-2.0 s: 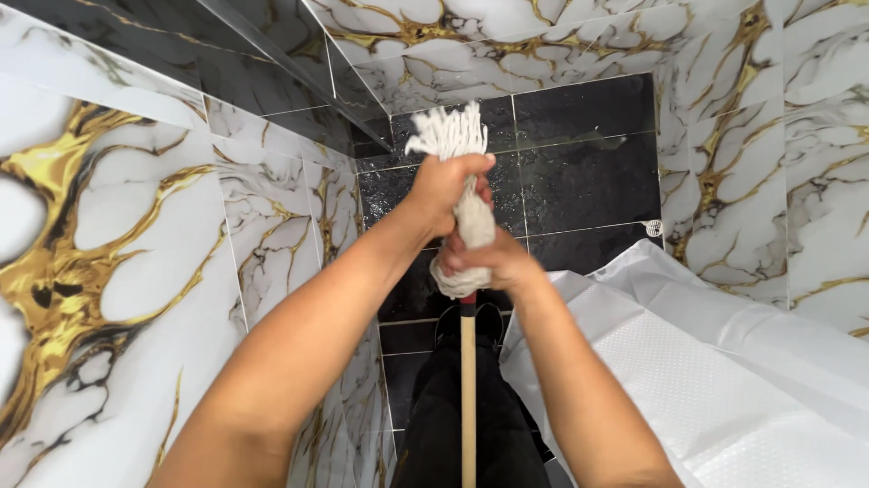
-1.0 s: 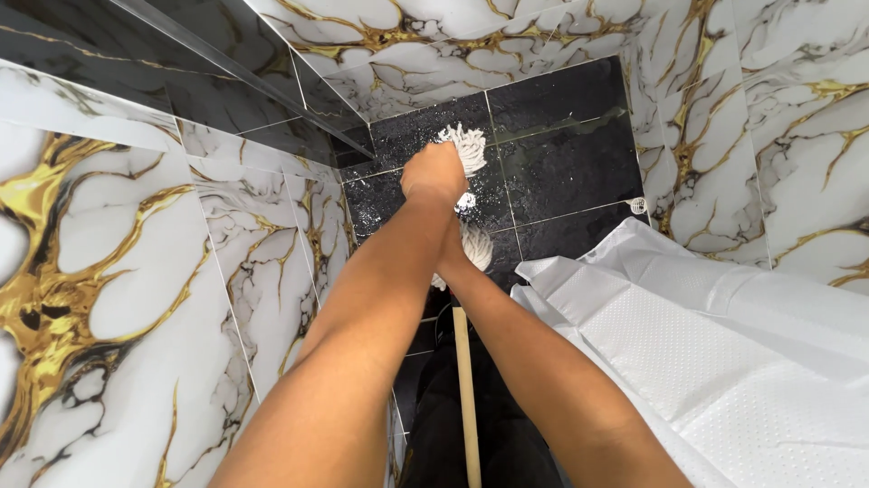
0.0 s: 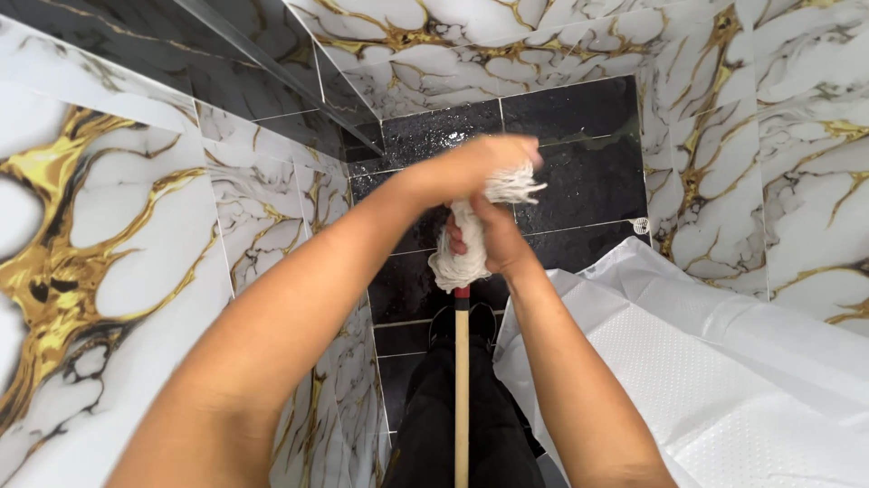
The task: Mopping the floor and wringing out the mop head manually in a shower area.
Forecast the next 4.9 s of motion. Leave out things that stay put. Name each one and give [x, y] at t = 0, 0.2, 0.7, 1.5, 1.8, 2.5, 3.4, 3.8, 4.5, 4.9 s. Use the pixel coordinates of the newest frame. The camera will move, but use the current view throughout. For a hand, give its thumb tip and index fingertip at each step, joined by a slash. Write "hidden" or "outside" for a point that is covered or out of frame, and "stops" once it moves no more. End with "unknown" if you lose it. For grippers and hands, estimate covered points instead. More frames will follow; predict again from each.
white string mop with wooden handle: [459, 267] [461, 272] [459, 283] [443, 289] [449, 288] [453, 267] [471, 259] [450, 270] [442, 287] [444, 284]
left hand: [536, 174]/[531, 148] [456, 138]/[479, 145] [505, 118]/[513, 134] [470, 204]/[489, 203] [497, 224]/[476, 228] [474, 132]/[465, 151] [489, 226]/[491, 217] [460, 212]/[455, 215] [471, 247]/[461, 231] [477, 247]/[475, 234]
right hand: [477, 186]/[452, 205] [493, 186]/[453, 215] [511, 195]/[470, 224] [426, 229]/[426, 234] [443, 220]/[441, 235] [444, 209]/[448, 204] [475, 260]/[471, 240] [418, 265]/[433, 245] [411, 262]/[419, 259] [433, 257]/[438, 250]

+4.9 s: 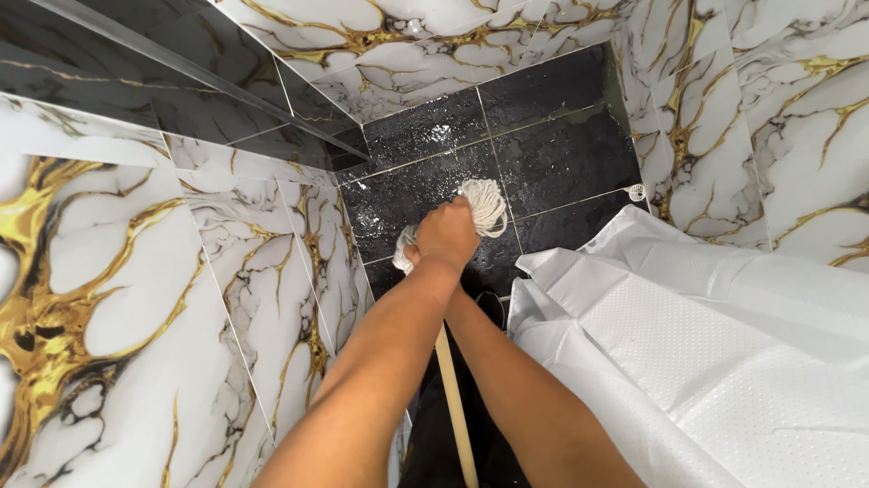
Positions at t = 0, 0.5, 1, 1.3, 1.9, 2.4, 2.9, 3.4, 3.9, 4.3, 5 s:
white string mop with wooden handle: [434, 271] [484, 263] [478, 273] [483, 271] [471, 264] [454, 276] [434, 274] [434, 267] [446, 257] [458, 266] [461, 278]
left hand: [460, 230]/[456, 218] [513, 236]/[491, 195] [496, 240]/[474, 237] [461, 225]/[446, 213] [444, 211]/[420, 181] [430, 220]/[394, 184] [406, 195]/[383, 186] [455, 263]/[416, 258] [487, 249]/[417, 248] [472, 286]/[423, 262] [493, 315]/[505, 298]
right hand: [421, 246]/[426, 239] [518, 234]/[504, 216] [549, 277]/[535, 252] [565, 282]/[533, 264] [504, 257]/[538, 222] [434, 261]/[425, 229] [419, 241]/[412, 227] [419, 236]/[417, 232] [427, 238]/[422, 233] [448, 214]/[447, 209] [462, 214]/[464, 200]

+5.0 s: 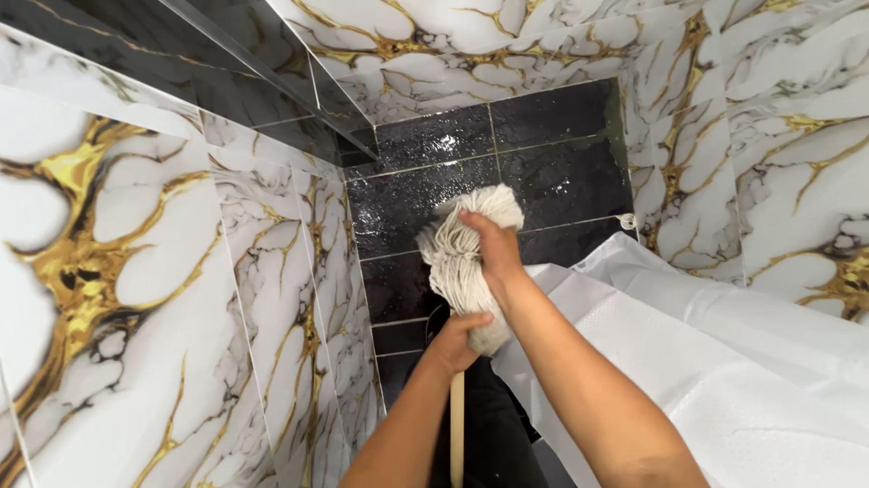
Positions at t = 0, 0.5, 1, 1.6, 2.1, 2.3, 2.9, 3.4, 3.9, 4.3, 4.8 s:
white string mop with wooden handle: [459, 275] [468, 274] [465, 283] [463, 284] [465, 270] [463, 270] [463, 275] [464, 274] [445, 279] [433, 290] [441, 296]
left hand: [485, 313]/[497, 300] [474, 444]/[476, 423] [475, 467]/[462, 455] [447, 226]/[445, 225] [470, 189]/[481, 156] [506, 182]/[516, 167] [449, 213]/[458, 224] [470, 185]/[491, 177] [466, 178]/[479, 172] [459, 172]/[454, 152] [473, 186]/[472, 181]
right hand: [468, 215]/[471, 203] [468, 203]/[473, 187] [472, 209]/[474, 197] [460, 225]/[459, 209] [465, 225]/[464, 200] [464, 226]/[462, 207] [472, 220]/[461, 207] [517, 239]/[472, 210] [449, 268]/[425, 235] [406, 241]/[407, 232] [416, 231]/[425, 220]

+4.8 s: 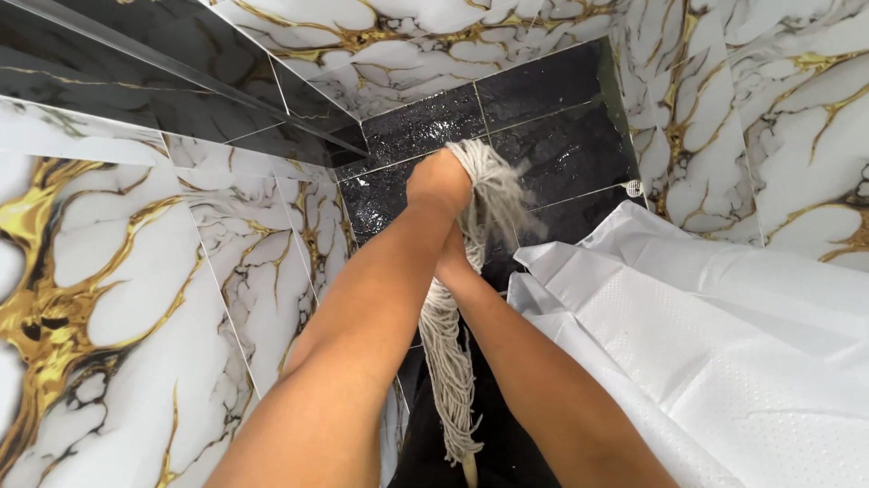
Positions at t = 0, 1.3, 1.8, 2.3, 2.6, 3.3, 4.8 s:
white string mop with wooden handle: [440, 294] [440, 283] [434, 281] [425, 298] [431, 303] [433, 277] [458, 274]
left hand: [458, 178]/[457, 172] [441, 161]/[521, 190] [469, 145]/[467, 151] [458, 165]/[461, 162] [453, 171]/[458, 168] [462, 158]/[478, 98] [507, 113]/[497, 103]
right hand: [408, 230]/[416, 217] [462, 192]/[409, 160] [421, 193]/[426, 204] [408, 197]/[405, 190] [404, 198]/[402, 194] [446, 200]/[415, 170] [449, 176]/[437, 176]

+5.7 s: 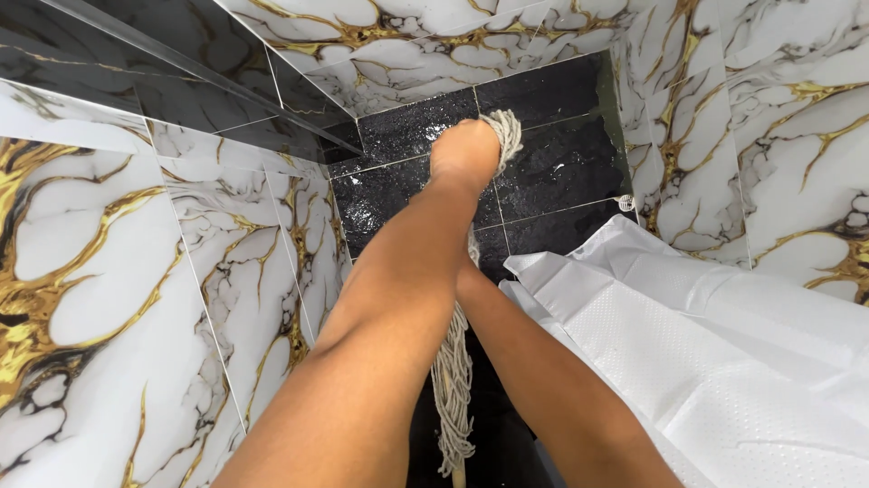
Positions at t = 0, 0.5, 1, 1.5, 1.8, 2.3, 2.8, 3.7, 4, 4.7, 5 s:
white string mop with wooden handle: [456, 309] [459, 273] [457, 263] [456, 272] [449, 272] [452, 294] [442, 348] [459, 275] [457, 278] [446, 271] [450, 265]
left hand: [482, 145]/[481, 146] [521, 109]/[509, 96] [598, 73]/[552, 85] [496, 83]/[547, 87] [524, 95]/[520, 100] [511, 133]/[507, 116] [483, 146]/[487, 143] [537, 135]/[527, 102] [550, 86]/[549, 42] [479, 104]/[498, 152] [527, 136]/[524, 124]
right hand: [419, 212]/[429, 196] [460, 151]/[456, 130] [512, 113]/[479, 125] [519, 149]/[494, 168] [488, 158]/[482, 161] [458, 184]/[447, 180] [461, 194]/[454, 193] [487, 182]/[474, 166] [487, 129]/[475, 107] [509, 163]/[462, 176] [502, 175]/[469, 176]

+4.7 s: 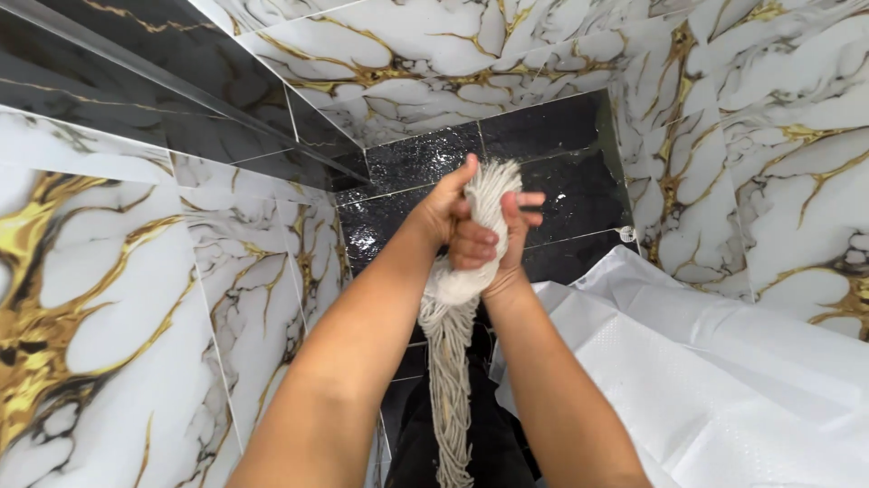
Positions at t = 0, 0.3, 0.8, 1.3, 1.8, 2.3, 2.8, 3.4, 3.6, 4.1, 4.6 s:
left hand: [486, 139]/[503, 184] [531, 169]/[527, 158] [512, 156]/[508, 140] [494, 150]/[495, 148] [485, 157]/[484, 160] [505, 155]/[491, 154] [507, 157]/[502, 148] [496, 128]/[539, 159] [531, 160]/[554, 164] [512, 142]/[517, 116] [524, 150]/[508, 152]
right hand: [514, 194]/[468, 207] [507, 206]/[474, 206] [467, 192]/[458, 193] [457, 212]/[459, 205] [433, 217]/[447, 199] [439, 210]/[446, 214] [458, 207]/[463, 206] [517, 206]/[495, 215] [542, 213]/[505, 226] [476, 242]/[476, 253] [444, 224]/[441, 225]

